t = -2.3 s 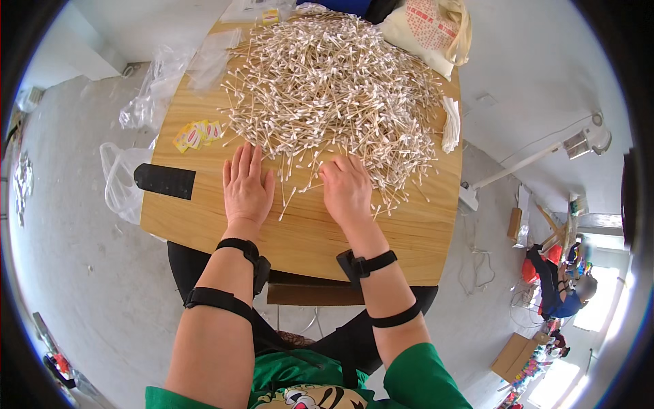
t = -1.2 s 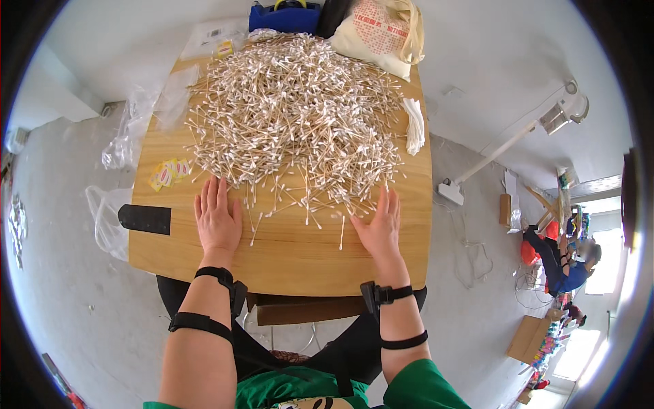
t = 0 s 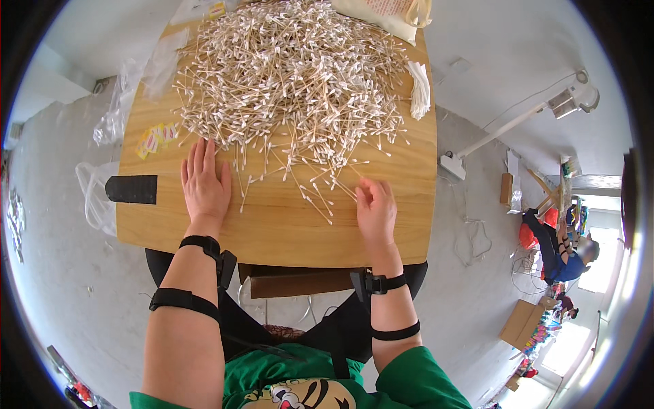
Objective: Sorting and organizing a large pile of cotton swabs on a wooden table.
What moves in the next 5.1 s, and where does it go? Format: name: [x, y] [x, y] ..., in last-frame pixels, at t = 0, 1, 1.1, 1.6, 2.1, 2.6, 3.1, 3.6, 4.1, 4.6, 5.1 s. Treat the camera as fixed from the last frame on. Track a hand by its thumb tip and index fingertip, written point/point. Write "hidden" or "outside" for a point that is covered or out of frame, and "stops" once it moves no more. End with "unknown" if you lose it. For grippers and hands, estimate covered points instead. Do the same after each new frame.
right hand: [355, 192]/[358, 187] [317, 185]/[327, 160] [310, 184]/[320, 159] [318, 197]/[321, 181] [300, 195]/[298, 175] [328, 203]/[326, 186] [345, 238]/[350, 235] [366, 205]/[370, 197] [347, 195]/[348, 186] [374, 172]/[379, 159] [333, 112]/[349, 80]

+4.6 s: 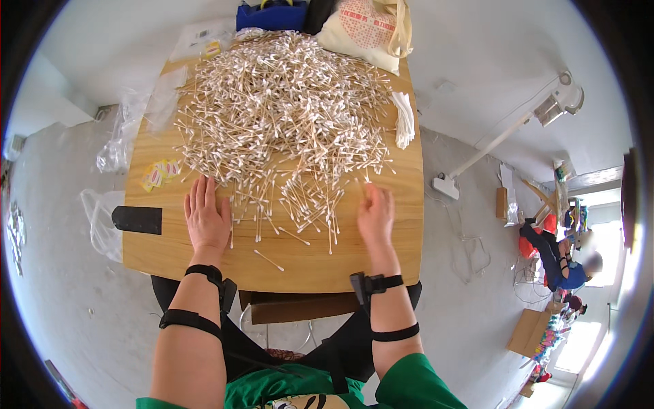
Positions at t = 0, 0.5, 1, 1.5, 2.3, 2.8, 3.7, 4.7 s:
right hand: [363, 200]/[367, 188] [321, 147]/[334, 116] [341, 119]/[347, 100] [366, 113]/[376, 108] [309, 192]/[299, 178] [369, 196]/[366, 188] [267, 228]/[261, 212] [343, 204]/[348, 194]

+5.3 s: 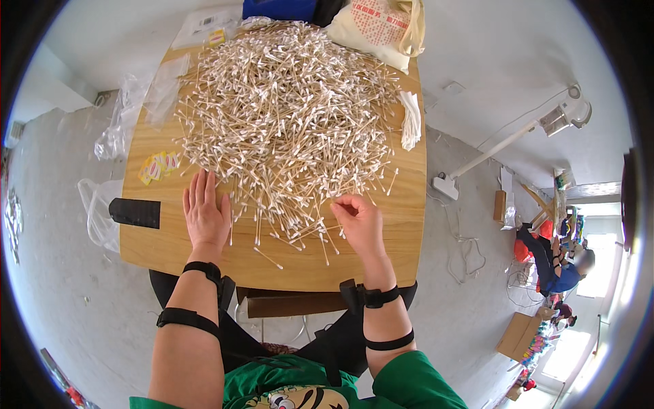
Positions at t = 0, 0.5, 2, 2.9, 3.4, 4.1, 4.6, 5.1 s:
wooden cotton swab: [338, 206] [321, 218] [283, 255] [283, 301] hidden hidden hidden hidden
right hand: [334, 204]/[335, 203] [320, 219]/[317, 198] [281, 261]/[277, 240] [290, 304]/[290, 300] [342, 257]/[346, 250] [369, 202]/[372, 194] [381, 202]/[397, 193] [379, 203]/[393, 196]

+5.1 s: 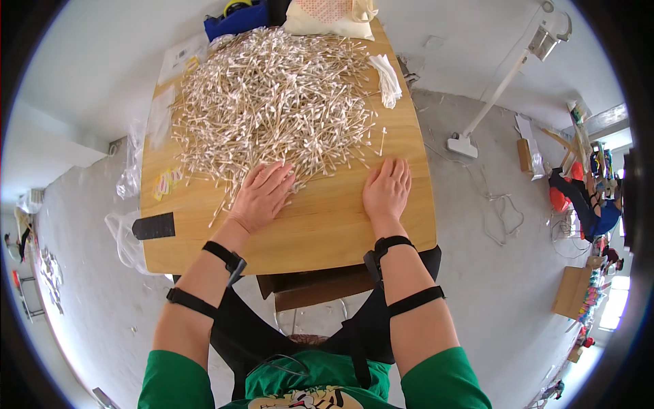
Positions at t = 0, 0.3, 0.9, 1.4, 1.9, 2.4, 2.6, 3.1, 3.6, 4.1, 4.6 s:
left hand: [288, 198]/[297, 175] [320, 166]/[329, 142] [253, 135]/[249, 145] [221, 165]/[218, 153] [336, 195]/[334, 168] [287, 218]/[288, 199] [302, 209]/[298, 185] [305, 217]/[300, 193] [249, 214]/[247, 203] [275, 216]/[274, 212] [320, 194]/[319, 193]

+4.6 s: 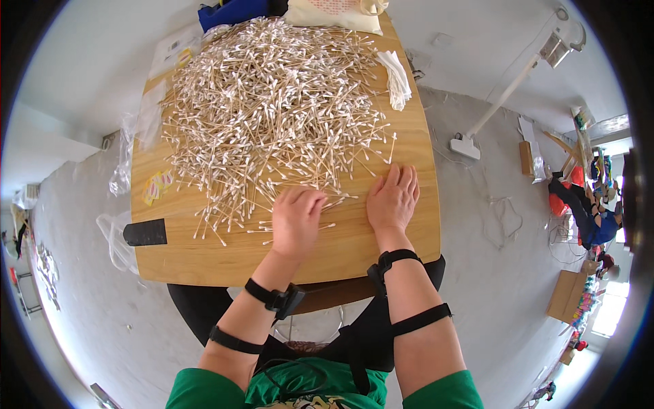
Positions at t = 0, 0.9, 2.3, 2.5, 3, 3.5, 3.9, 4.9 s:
pile of cotton swabs: [273, 110] [264, 111] [249, 115] [249, 115] [256, 114] [247, 117] [247, 117] [265, 112]
left hand: [321, 203]/[320, 201] [292, 227]/[293, 211] [231, 223]/[224, 209] [230, 201]/[228, 197] [228, 165]/[225, 165] [207, 188]/[212, 194] [207, 194]/[221, 208] [246, 198]/[217, 182]

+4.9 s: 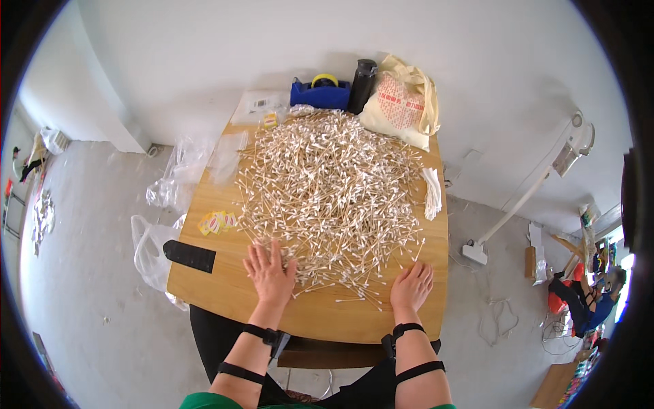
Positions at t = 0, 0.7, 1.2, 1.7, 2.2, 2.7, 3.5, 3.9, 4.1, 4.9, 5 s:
left hand: [294, 260]/[273, 239] [283, 221]/[261, 208] [322, 219]/[314, 204] [318, 170]/[294, 145] [312, 164]/[286, 143] [321, 168]/[329, 142] [323, 279]/[335, 265] [326, 217]/[327, 201] [337, 232]/[343, 216] [254, 254]/[260, 245] [250, 251]/[257, 242]

